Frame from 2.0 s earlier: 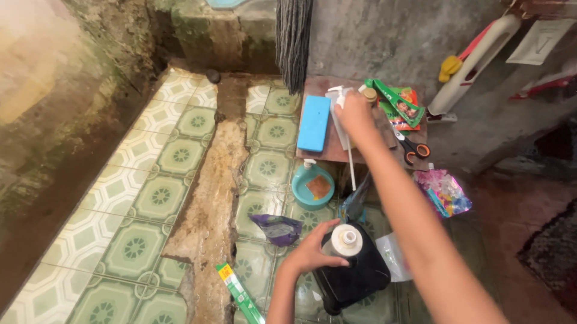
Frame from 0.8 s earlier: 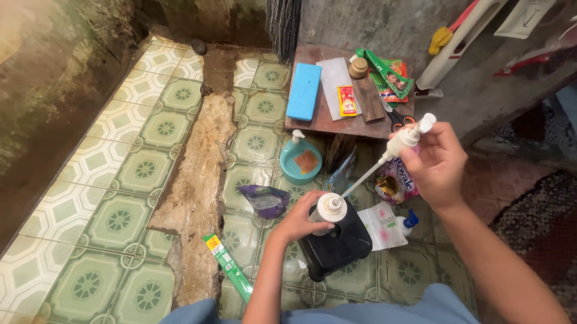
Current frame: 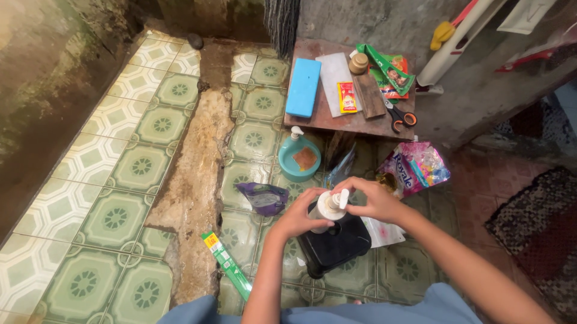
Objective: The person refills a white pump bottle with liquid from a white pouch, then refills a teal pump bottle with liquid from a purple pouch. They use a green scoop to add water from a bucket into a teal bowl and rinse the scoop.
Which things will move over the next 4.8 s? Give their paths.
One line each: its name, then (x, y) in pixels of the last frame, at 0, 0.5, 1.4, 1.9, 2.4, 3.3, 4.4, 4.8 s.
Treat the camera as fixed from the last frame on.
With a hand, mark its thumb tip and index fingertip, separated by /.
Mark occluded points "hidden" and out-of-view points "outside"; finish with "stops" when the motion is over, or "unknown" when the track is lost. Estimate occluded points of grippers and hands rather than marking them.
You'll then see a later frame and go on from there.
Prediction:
white pump head with tube: (339, 201) (340, 197) (339, 199) (338, 197) (337, 196) (214, 198) (187, 184) (187, 184)
white bottle: (327, 211) (328, 211) (328, 212) (326, 213) (325, 211) (219, 207) (201, 198) (201, 198)
teal dispenser bowl: (298, 174) (298, 174) (298, 174) (298, 174) (298, 174) (298, 174) (285, 163) (275, 165)
teal pump lid with sponge: (299, 157) (299, 157) (299, 157) (299, 157) (299, 157) (299, 157) (291, 152) (281, 149)
left hand: (331, 227)/(328, 193) (332, 228)/(329, 194) (331, 229)/(330, 194) (330, 227)/(327, 192) (330, 226)/(326, 194) (231, 212)/(206, 199) (227, 194)/(213, 185) (241, 185)/(240, 182)
right hand: (346, 209)/(337, 191) (344, 214)/(336, 174) (340, 215)/(332, 179) (339, 214)/(330, 191) (333, 213)/(331, 197) (296, 188)/(291, 177) (287, 169)/(286, 166) (291, 170)/(284, 165)

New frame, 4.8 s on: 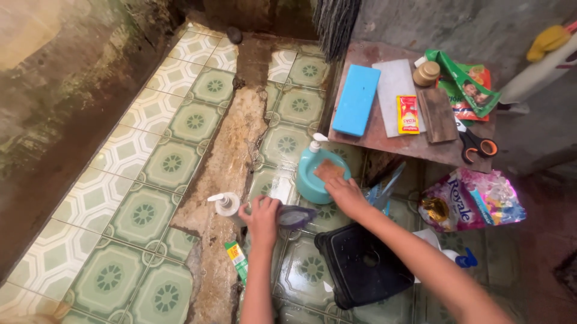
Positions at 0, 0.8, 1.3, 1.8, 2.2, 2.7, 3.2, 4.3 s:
teal dispenser bowl: (317, 187) (374, 245) (374, 245) (372, 250) (375, 249) (372, 253) (372, 257) (372, 258)
teal pump lid with sponge: (325, 171) (379, 233) (378, 235) (376, 241) (379, 242) (382, 245) (378, 249) (382, 254)
purple refill pouch: (293, 217) (269, 213) stops
left hand: (280, 207)/(279, 204) (328, 244)/(325, 217) (368, 272)/(340, 228) (362, 266)/(342, 229) (357, 263)/(343, 229) (374, 280)/(345, 229) (364, 288)/(341, 222) (365, 289)/(342, 223)
right hand: (334, 195)/(328, 189) (380, 272)/(376, 266) (364, 274)/(363, 260) (353, 273)/(358, 263) (353, 272)/(360, 264) (371, 256)/(371, 249) (364, 215)/(354, 211) (367, 248)/(348, 219)

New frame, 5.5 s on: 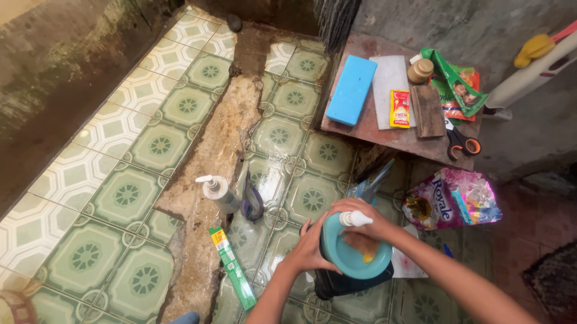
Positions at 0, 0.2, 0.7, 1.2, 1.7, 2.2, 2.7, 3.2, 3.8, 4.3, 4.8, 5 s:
teal dispenser bowl: (348, 248) (347, 251) (349, 251) (347, 244) (355, 240) (357, 242) (358, 243) (355, 249) (351, 246) (357, 237) stops
teal pump lid with sponge: (360, 243) (361, 247) (362, 246) (374, 236) (369, 232) (369, 235) (369, 234) (377, 229) (386, 227) (285, 262) (268, 260) (269, 260)
left hand: (340, 277)/(327, 212) (339, 279)/(327, 214) (337, 276)/(331, 222) (336, 272)/(329, 218) (342, 256)/(330, 214) (343, 256)/(329, 215) (342, 255)/(332, 219) (340, 253)/(331, 219) (325, 237)/(318, 224) (233, 191)/(229, 187) (238, 195)/(236, 195) (237, 184)/(235, 184)
right hand: (342, 234)/(333, 212) (345, 235)/(339, 214) (347, 233)/(342, 212) (366, 221)/(360, 199) (354, 217)/(350, 196) (357, 220)/(353, 198) (362, 277)/(362, 254) (383, 265)/(383, 252) (400, 266)/(393, 255) (300, 296)/(296, 287) (269, 296)/(268, 285) (262, 286)/(266, 269)

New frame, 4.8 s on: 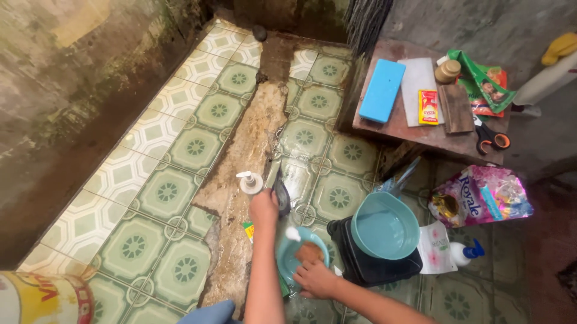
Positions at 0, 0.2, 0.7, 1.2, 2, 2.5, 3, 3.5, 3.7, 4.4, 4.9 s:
purple refill pouch: (281, 195) (285, 188) (378, 171) (459, 201) (490, 225) (489, 221) (460, 200) (456, 197) (462, 195) (484, 191) (486, 193)
left hand: (273, 192)/(270, 193) (273, 181)/(271, 181) (344, 152)/(343, 154) (404, 173)/(406, 173) (471, 213)/(464, 206) (480, 209)/(472, 204) (419, 189)/(420, 189) (406, 190)/(411, 176) (393, 195)/(398, 181) (401, 195)/(405, 193) (404, 196)/(406, 195)
right hand: (303, 290)/(301, 279) (297, 279)/(300, 263) (385, 197)/(398, 163) (486, 200)/(489, 193) (499, 221)/(509, 201) (511, 251)/(463, 215) (507, 222)/(492, 196) (516, 213)/(509, 187) (536, 214)/(514, 186) (571, 213)/(534, 180) (567, 217)/(551, 187)

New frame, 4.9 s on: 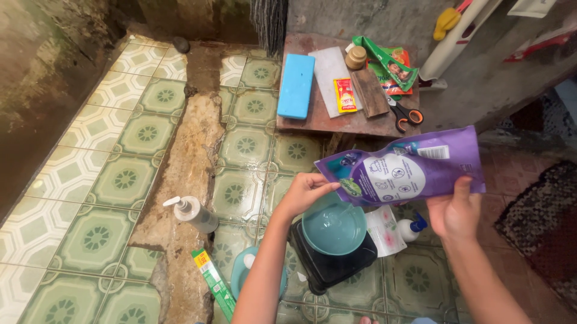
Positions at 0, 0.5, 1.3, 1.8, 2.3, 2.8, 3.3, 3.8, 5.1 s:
purple refill pouch: (403, 169) (404, 168) (396, 176) (396, 178) (397, 176) (395, 174) (394, 175) (393, 176) (388, 174)
left hand: (336, 187)/(339, 185) (334, 186)/(336, 185) (343, 190)/(346, 191) (344, 189)/(348, 185) (344, 190)/(347, 185) (344, 190)/(347, 186) (347, 181)/(347, 168) (346, 182)/(348, 169) (341, 180)/(345, 172)
right hand: (467, 179)/(453, 153) (465, 184)/(433, 160) (450, 182)/(432, 160) (447, 178)/(437, 161) (446, 175)/(438, 160) (451, 176)/(436, 155) (448, 186)/(411, 160) (437, 180)/(420, 161) (428, 185)/(410, 168)

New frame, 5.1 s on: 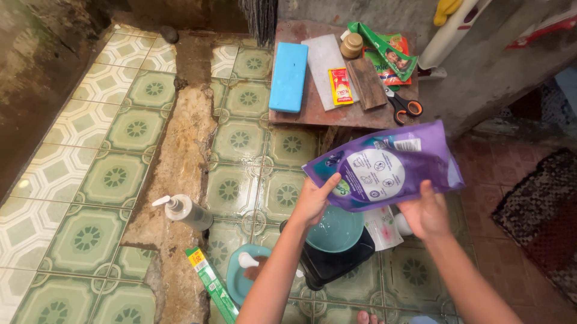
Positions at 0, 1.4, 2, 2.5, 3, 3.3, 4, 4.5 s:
purple refill pouch: (386, 169) (360, 190) stops
left hand: (337, 176)/(342, 167) (342, 168)/(342, 165) (352, 184)/(351, 160) (344, 170)/(343, 169) (358, 184)/(360, 175) (361, 180)/(361, 176) (360, 184)/(356, 179) (354, 183)/(356, 179)
right hand: (428, 180)/(408, 163) (388, 205)/(385, 192) (378, 200)/(375, 182) (386, 190)/(382, 180) (384, 188)/(376, 183) (377, 188)/(376, 181) (380, 186)/(374, 182) (391, 189)/(379, 179)

